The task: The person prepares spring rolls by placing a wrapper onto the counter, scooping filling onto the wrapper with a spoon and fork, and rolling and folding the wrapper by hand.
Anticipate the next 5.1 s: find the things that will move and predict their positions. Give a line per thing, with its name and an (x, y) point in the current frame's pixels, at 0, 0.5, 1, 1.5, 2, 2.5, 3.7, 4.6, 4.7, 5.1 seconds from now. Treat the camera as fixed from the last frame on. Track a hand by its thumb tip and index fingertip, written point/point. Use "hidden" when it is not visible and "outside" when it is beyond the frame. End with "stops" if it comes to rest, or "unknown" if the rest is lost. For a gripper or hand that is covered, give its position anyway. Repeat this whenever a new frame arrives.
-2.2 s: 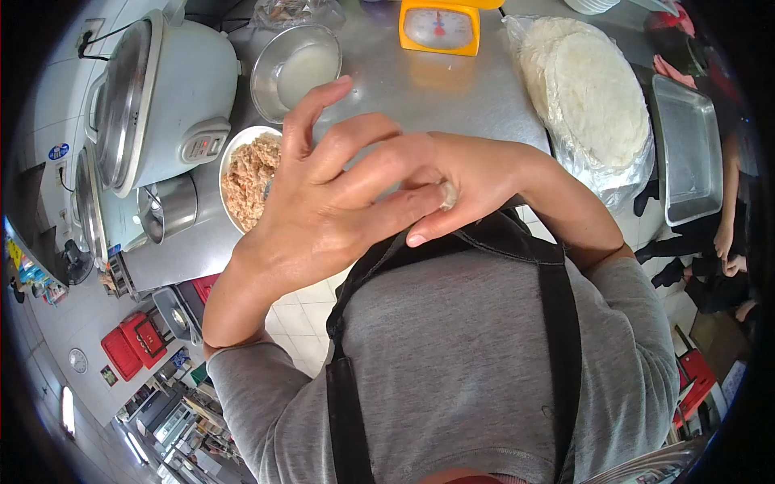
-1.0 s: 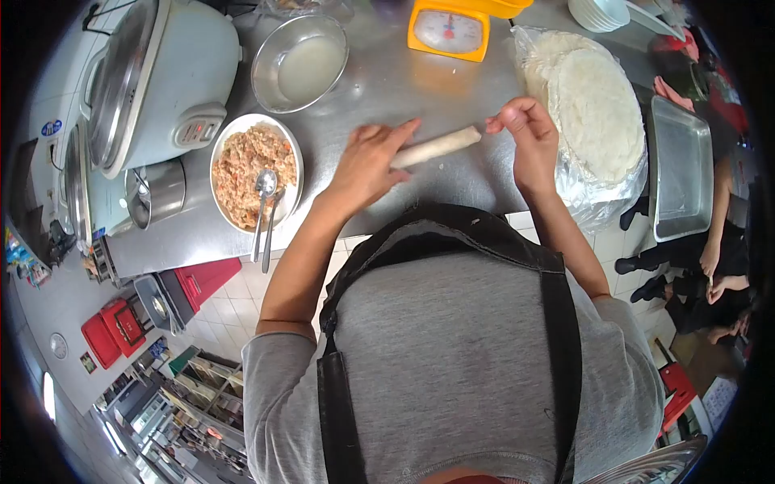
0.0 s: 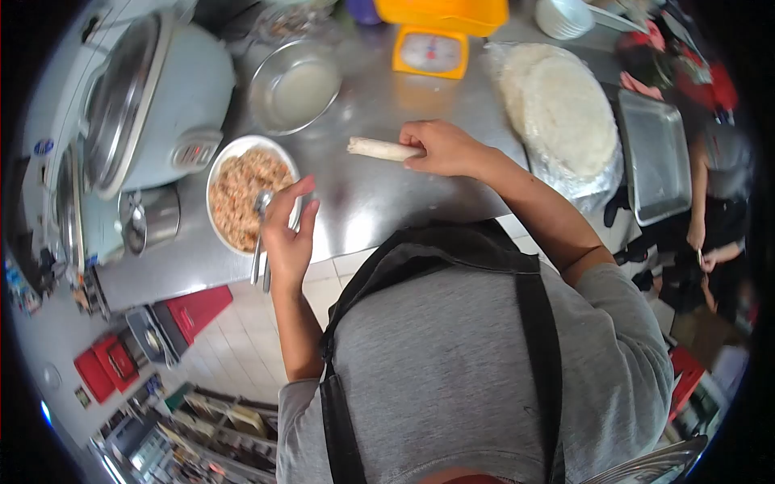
rolled spring roll: (402, 152) (666, 134) (634, 163) stops
single round spring roll wrapper: (574, 116) (574, 116) (574, 116) (574, 116) (574, 116) (578, 108) (394, 173) stops
left hand: (314, 203)/(308, 180) (400, 182)/(403, 157) (469, 174)/(472, 151) (489, 176)/(494, 153) (490, 196)/(495, 173) (504, 209)/(480, 161) (375, 236)/(364, 211) (337, 278)/(339, 259) (335, 279)/(339, 260) (321, 287)/(323, 271)
right hand: (409, 166)/(406, 147) (670, 125)/(665, 119) (632, 162)/(632, 154) (637, 163)/(637, 156) (591, 146)/(592, 122) (630, 104)/(616, 96) (356, 199)/(335, 172) (522, 86)/(543, 64) (515, 94)/(533, 70) (516, 94)/(527, 69)

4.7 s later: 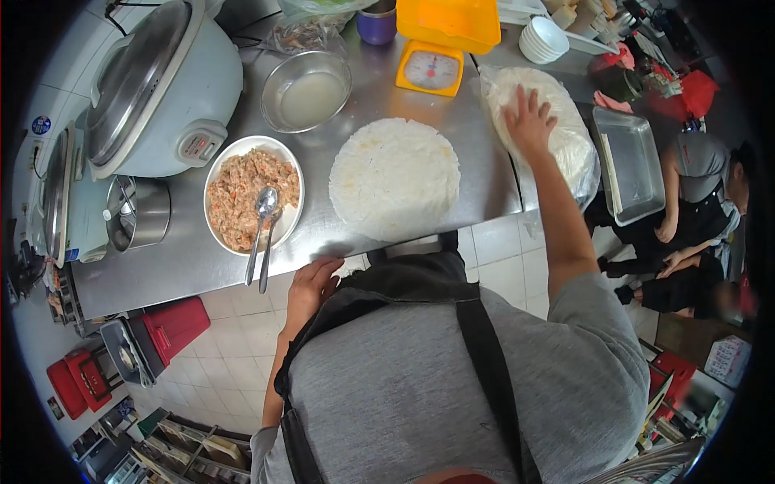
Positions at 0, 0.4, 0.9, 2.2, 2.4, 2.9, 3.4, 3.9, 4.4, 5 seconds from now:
plastic bag of stacked wrappers: (541, 131) (541, 131) (541, 131) (541, 131) (533, 128) (533, 126) (536, 125) (539, 127) (541, 120) (575, 103)
left hand: (334, 281)/(340, 260) (320, 289)/(323, 271) (310, 303)/(313, 290) (279, 324)/(280, 312) (259, 310)/(261, 297) (243, 293)/(245, 280) (245, 269)/(249, 255) (242, 274)/(244, 259) (256, 280)/(257, 264) (296, 273)/(299, 256)
right hand: (501, 112)/(517, 90) (501, 112)/(511, 89) (502, 112)/(511, 95) (540, 78)/(551, 79) (548, 84)/(565, 78) (565, 122)/(585, 126) (564, 141)/(585, 153) (516, 150)/(538, 123) (529, 152)/(530, 118) (597, 147)/(593, 132)

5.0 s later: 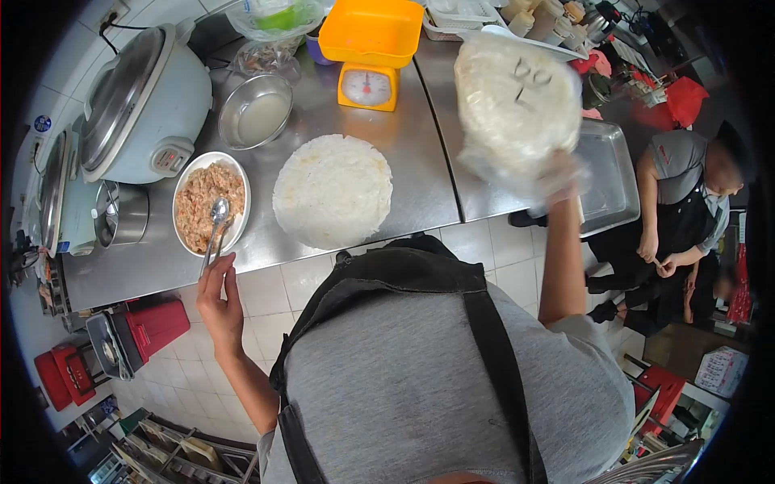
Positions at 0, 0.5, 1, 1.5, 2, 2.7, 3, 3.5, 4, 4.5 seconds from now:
plastic bag of stacked wrappers: (518, 109) (488, 138) (489, 139) (489, 143) (479, 139) (477, 139) (482, 140) (491, 133) (497, 133) (490, 135)
left hand: (227, 270)/(229, 255) (254, 250)/(257, 234) (246, 258)/(250, 243) (267, 233)/(274, 216) (261, 239)/(265, 225) (197, 274)/(197, 263) (206, 256)/(205, 243) (462, 170)/(483, 141) (436, 170)/(447, 164) (425, 192)/(436, 186)
right hand: (546, 154)/(545, 138) (448, 180)/(455, 141) (483, 156)/(477, 139) (487, 183)/(478, 169) (468, 188)/(462, 168) (474, 176)/(477, 150) (481, 189)/(482, 161) (468, 181)/(478, 158) (468, 180)/(474, 147) (487, 182)/(482, 156)

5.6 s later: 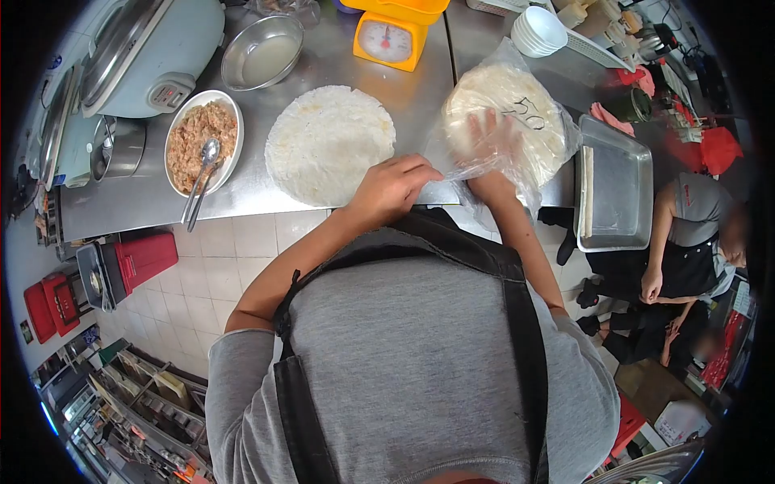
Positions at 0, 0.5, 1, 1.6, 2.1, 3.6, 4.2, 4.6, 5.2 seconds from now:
metal spoon: (200, 175) (200, 175) (199, 177) (222, 175) (187, 173) (219, 182) (207, 189) (229, 46) outside
metal fork: (201, 194) (201, 194) (201, 194) (206, 209) (197, 202) (234, 136) (242, 134) (357, 33) outside
scoop of minced filling: hidden hidden hidden hidden hidden hidden (199, 173) (238, 15) outside
left hand: (419, 184)/(438, 179) (354, 187)/(370, 174) (179, 212)/(173, 202) (204, 205)/(205, 200) (173, 215)/(168, 197) (200, 195)/(211, 185) (189, 200)/(198, 188) (183, 71)/(200, 54) outside
right hand: (458, 156)/(472, 118) (458, 155)/(458, 123) (463, 139)/(467, 111) (232, 212)/(233, 212) (206, 210)/(203, 219) (244, 165)/(241, 169) (254, 165)/(247, 165) (380, 81)/(372, 50) (484, 22)/outside

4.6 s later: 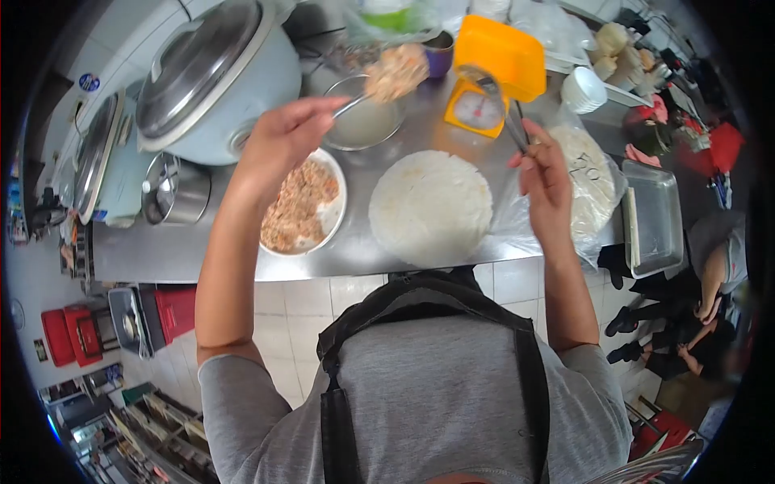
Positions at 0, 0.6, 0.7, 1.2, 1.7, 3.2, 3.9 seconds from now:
metal spoon: (357, 100) (478, 49) (483, 47) (474, 37) hidden (476, 56) (404, 213)
metal fork: (506, 115) (533, 66) (533, 69) (539, 65) hidden (568, 87) (474, 218)
scoop of minced filling: (396, 73) (502, 54) (504, 56) (506, 66) (506, 66) (522, 57) (430, 216)
left hand: (339, 118)/(346, 103) (469, 54)/(474, 48) (469, 54)/(474, 48) (462, 40)/(465, 33) (468, 46)/(463, 34) (458, 57)/(458, 55) (372, 239)/(390, 223)
right hand: (524, 160)/(517, 131) (573, 102)/(555, 75) (572, 102)/(554, 76) (579, 101)/(565, 78) (584, 100)/(568, 79) (618, 131)/(601, 100) (505, 249)/(491, 229)

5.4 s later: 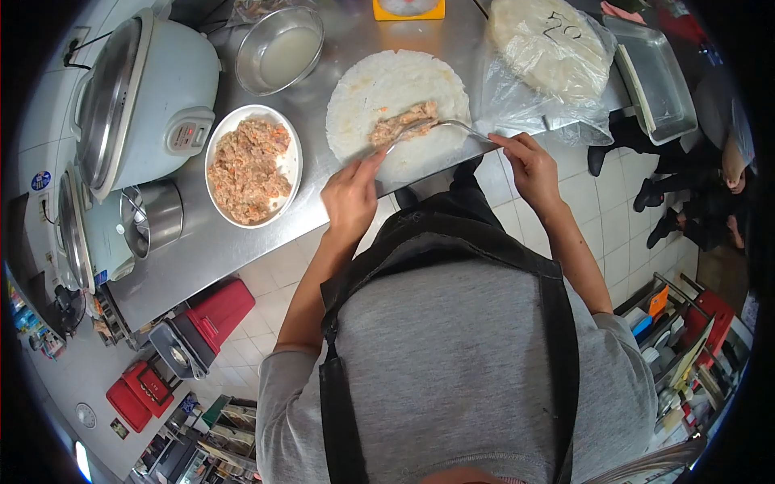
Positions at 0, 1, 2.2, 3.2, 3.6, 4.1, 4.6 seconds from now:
metal spoon: (396, 138) (410, 124) (398, 110) (367, 145) (358, 147) (346, 118) (363, 150)
metal fork: (470, 129) (477, 133) (476, 137) (454, 138) (450, 139) (423, 149) (424, 136)
scoop of minced filling: (403, 123) (414, 124) (421, 124) (415, 126) stops
left hand: (372, 168)/(382, 151) (383, 158)/(395, 143) (372, 150)/(386, 131) (333, 184)/(352, 156) (323, 189)/(341, 160) (320, 159)/(333, 135) (333, 186)/(350, 162)
right hand: (507, 151)/(492, 137) (509, 153)/(499, 138) (508, 152)/(497, 140) (484, 155)/(472, 145) (486, 160)/(474, 147) (461, 163)/(450, 155) (460, 152)/(450, 141)

